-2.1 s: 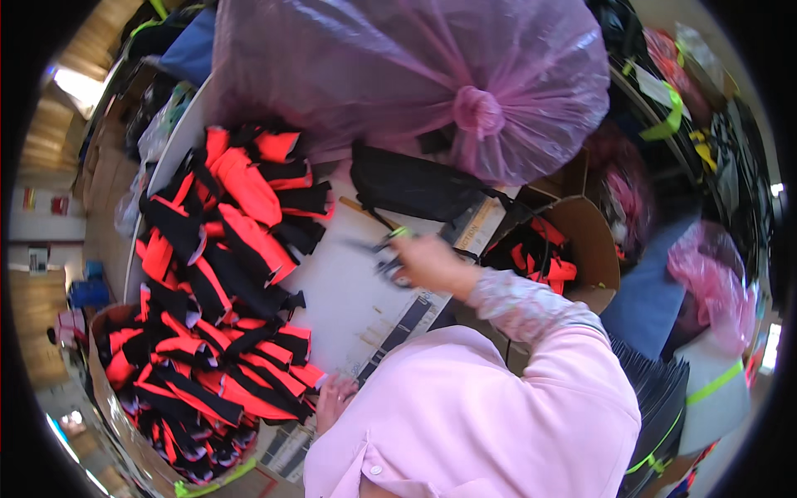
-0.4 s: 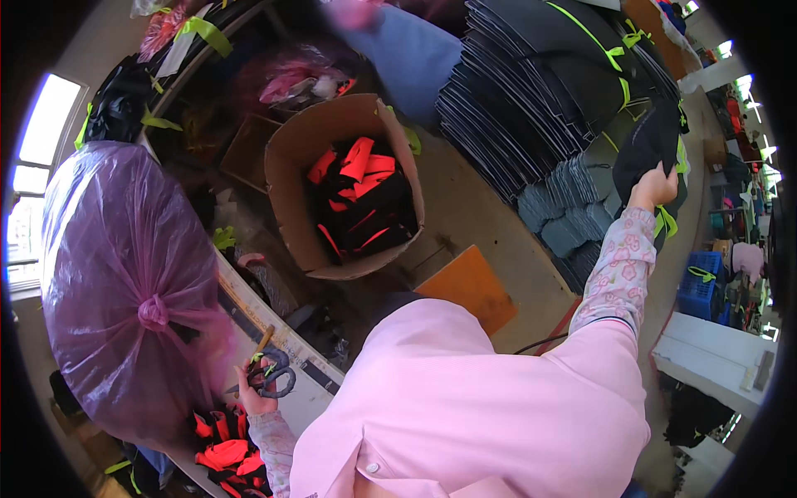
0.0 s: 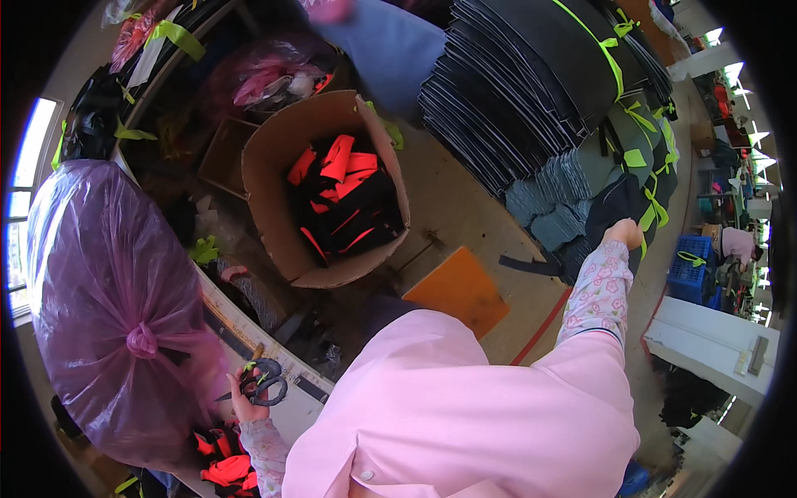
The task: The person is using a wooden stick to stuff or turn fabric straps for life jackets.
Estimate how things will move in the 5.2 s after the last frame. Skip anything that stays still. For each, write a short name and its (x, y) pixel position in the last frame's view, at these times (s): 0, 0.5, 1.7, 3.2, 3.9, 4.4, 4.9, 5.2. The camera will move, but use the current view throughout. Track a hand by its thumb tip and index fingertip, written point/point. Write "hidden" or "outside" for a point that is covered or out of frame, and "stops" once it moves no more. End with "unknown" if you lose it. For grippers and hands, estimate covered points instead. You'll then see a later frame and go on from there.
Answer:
black-handled scissors: (258, 383) (278, 397) (291, 392) (219, 326) hidden hidden hidden hidden
black fabric pouch: (614, 209) (606, 149) hidden hidden hidden hidden hidden hidden
left hand: (228, 376)/(241, 370) (244, 393)/(258, 387) (263, 394)/(276, 384) (189, 363)/(188, 359) (438, 389)/(438, 381) (453, 375)/(446, 364) (435, 376)/(434, 374) (441, 358)/(433, 356)
right hand: (634, 221)/(637, 222) (585, 158)/(595, 163) (576, 130)/(584, 128) (227, 323)/(216, 312) (346, 309)/(347, 308) (402, 325)/(403, 327) (420, 376)/(422, 376) (361, 353)/(362, 354)

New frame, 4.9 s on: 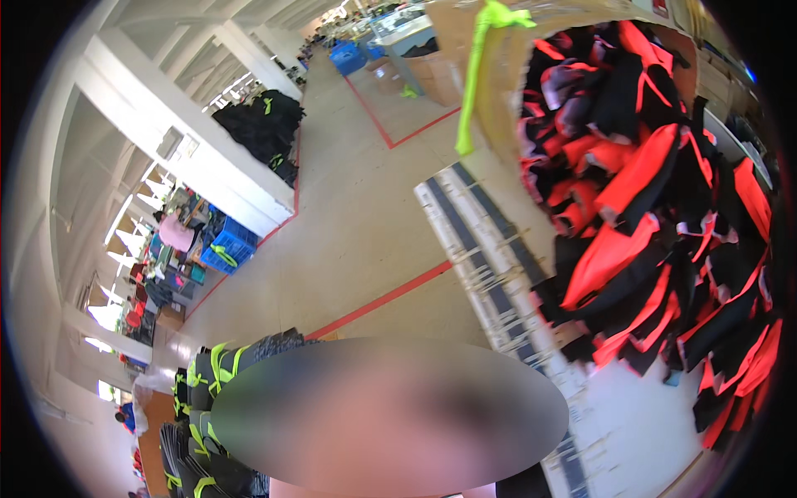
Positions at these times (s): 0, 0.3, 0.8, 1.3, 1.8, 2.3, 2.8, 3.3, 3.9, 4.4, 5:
black and orange strap sleeve: hidden hidden hidden (720, 326) (616, 457) (598, 456) (591, 449) (588, 449) (581, 466) (588, 460) (592, 460)
left hand: (488, 377)/(492, 371) (471, 395)/(482, 391) (575, 395)/(570, 397) (713, 352)/(716, 339) (567, 460)/(575, 450) (560, 464)/(562, 468) (544, 462)/(545, 457) (553, 461)/(549, 473) (544, 471)/(547, 475) (546, 470)/(547, 478) (551, 476)/(542, 486)
right hand: (505, 385)/(504, 381) (544, 443)/(545, 439) outside outside (577, 482)/(599, 469) (566, 488)/(588, 473) (544, 483)/(580, 474) (542, 486)/(575, 474) (585, 459)/(624, 459) (587, 443)/(625, 439) outside

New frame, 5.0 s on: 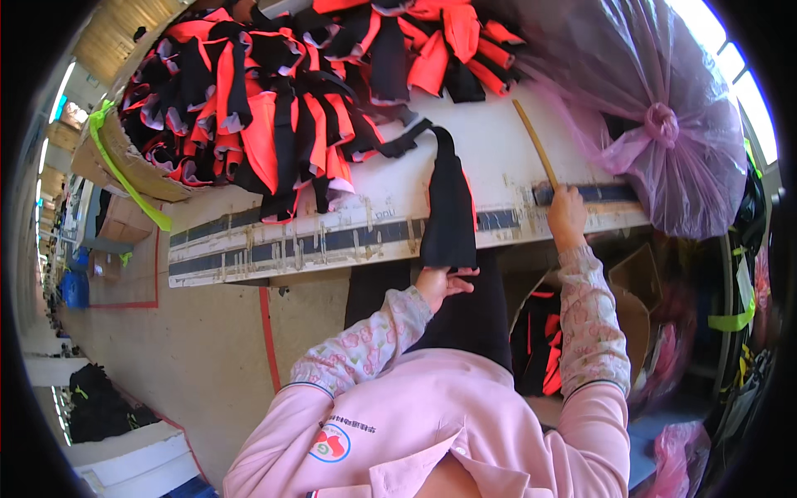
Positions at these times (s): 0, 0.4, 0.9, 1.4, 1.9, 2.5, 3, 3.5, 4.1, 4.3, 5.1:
wooden stick: (537, 147) (539, 202) (489, 311) (505, 323) (484, 308) (497, 297) (491, 303) (475, 281) (508, 276) (531, 194) (518, 173)
black and orange strap sleeve: (450, 214) (452, 223) (453, 220) (457, 223) (453, 230) (452, 228) (451, 220) (463, 221) (391, 167) (438, 182) (436, 184)
left hand: (455, 258)/(467, 268) (456, 265)/(469, 266) (455, 272)/(470, 270) (461, 267)/(474, 270) (465, 281)/(473, 287) (469, 276)/(479, 284) (464, 265)/(475, 273) (469, 265)/(479, 268) (413, 207)/(431, 218) (437, 226)/(449, 235) (436, 229)/(448, 240)
right hand: (562, 203)/(562, 198) (560, 275)/(562, 274) (525, 370)/(518, 382) (533, 381)/(528, 393) (496, 338)/(495, 351) (513, 325)/(520, 332) (503, 346)/(498, 362) (479, 294)/(473, 309) (536, 319)/(539, 320) (563, 255)/(566, 254) (591, 170)/(597, 148)

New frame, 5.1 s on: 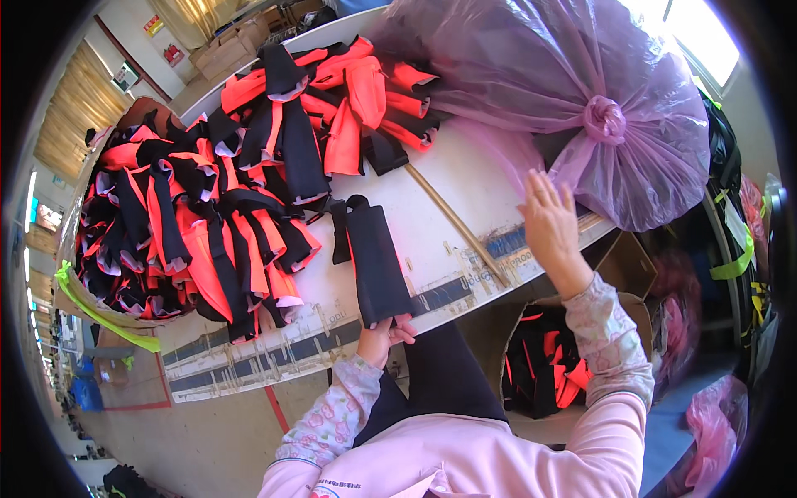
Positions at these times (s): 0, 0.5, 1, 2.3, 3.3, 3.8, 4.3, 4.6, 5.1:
black and orange strap sleeve: (377, 265) (380, 264) (378, 264) (411, 273) (412, 292) (412, 290) (406, 290) (397, 283) (402, 293)
left hand: (389, 311)/(404, 317) (393, 310)/(406, 313) (389, 310)/(407, 314) (439, 322)/(445, 316) (440, 350)/(439, 344) (437, 348)/(436, 336) (436, 348)/(441, 341) (414, 324)/(423, 322) (415, 345)/(427, 343)
right hand: (534, 201)/(535, 174) (565, 154)/(567, 143) (544, 172)/(541, 158) (441, 326)/(439, 319) (434, 360)/(434, 361) (419, 354)/(428, 363) (405, 349)/(417, 354) (416, 341)/(397, 317) (430, 347)/(411, 325)

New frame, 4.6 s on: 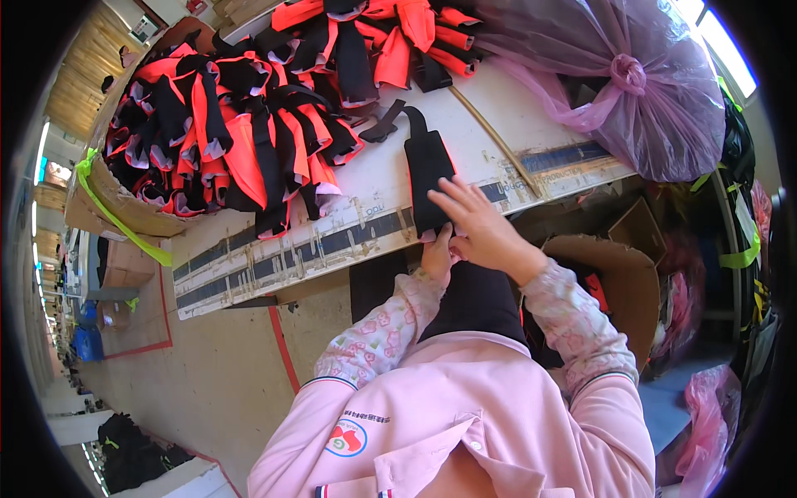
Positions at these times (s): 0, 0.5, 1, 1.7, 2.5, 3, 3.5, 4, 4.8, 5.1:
black and orange strap sleeve: (432, 183) (438, 190) (426, 188) (445, 189) (478, 226) (624, 271) hidden hidden hidden hidden
black and orange strap sleeve: (354, 63) (354, 63) (354, 63) (354, 63) (354, 63) (354, 63) (334, 70) (431, 176) (429, 202) (424, 203)
left hand: (445, 225)/(453, 225) (446, 241)/(458, 243) (452, 247)/(456, 249) (455, 236)/(462, 243) (458, 197)/(464, 188) (457, 229)/(467, 224) (345, 100)/(334, 106) (431, 224)/(425, 234) (433, 249)/(450, 248) (434, 241)/(445, 239)
right hand: (453, 228)/(437, 201) (460, 248)/(444, 222) (415, 213)/(420, 171) (473, 252)/(463, 225) (505, 270)/(502, 257) (665, 282)/(663, 266) (611, 263)/(611, 243) (457, 240)/(443, 186) (462, 243)/(444, 220) (459, 245)/(440, 221)

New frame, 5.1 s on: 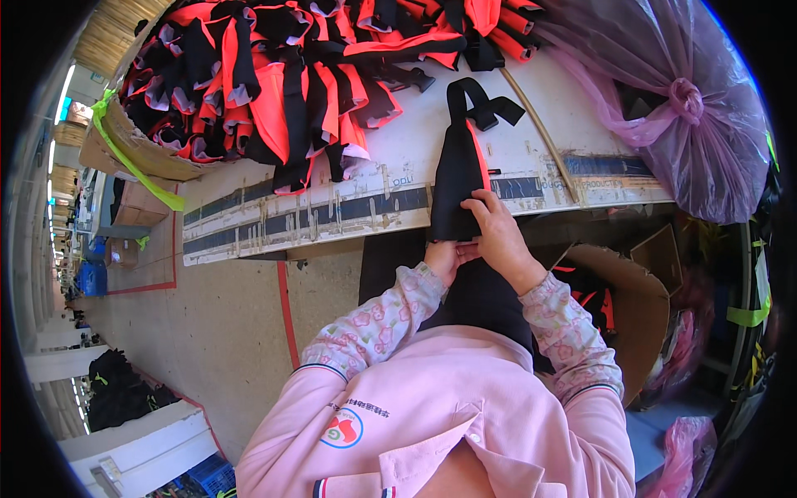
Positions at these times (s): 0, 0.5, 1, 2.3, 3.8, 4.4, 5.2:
wooden stick: (542, 132) (542, 132) (542, 132) (565, 186) (496, 249) (495, 242) (550, 117)
black and orange strap sleeve: (458, 183) (462, 181) (465, 179) (471, 185) (468, 182) (481, 178) (487, 157)
left hand: (460, 224)/(472, 224) (464, 227)/(473, 222) (467, 226)/(476, 220) (486, 220)/(499, 218) (490, 228)/(500, 232) (486, 229)/(497, 231) (474, 214)/(483, 216)
right hand: (486, 234)/(471, 205) (486, 233)/(474, 206) (451, 193)/(463, 149) (584, 260)/(584, 270) (504, 260)/(499, 279) (500, 247)/(493, 264) (626, 116)/(621, 102)

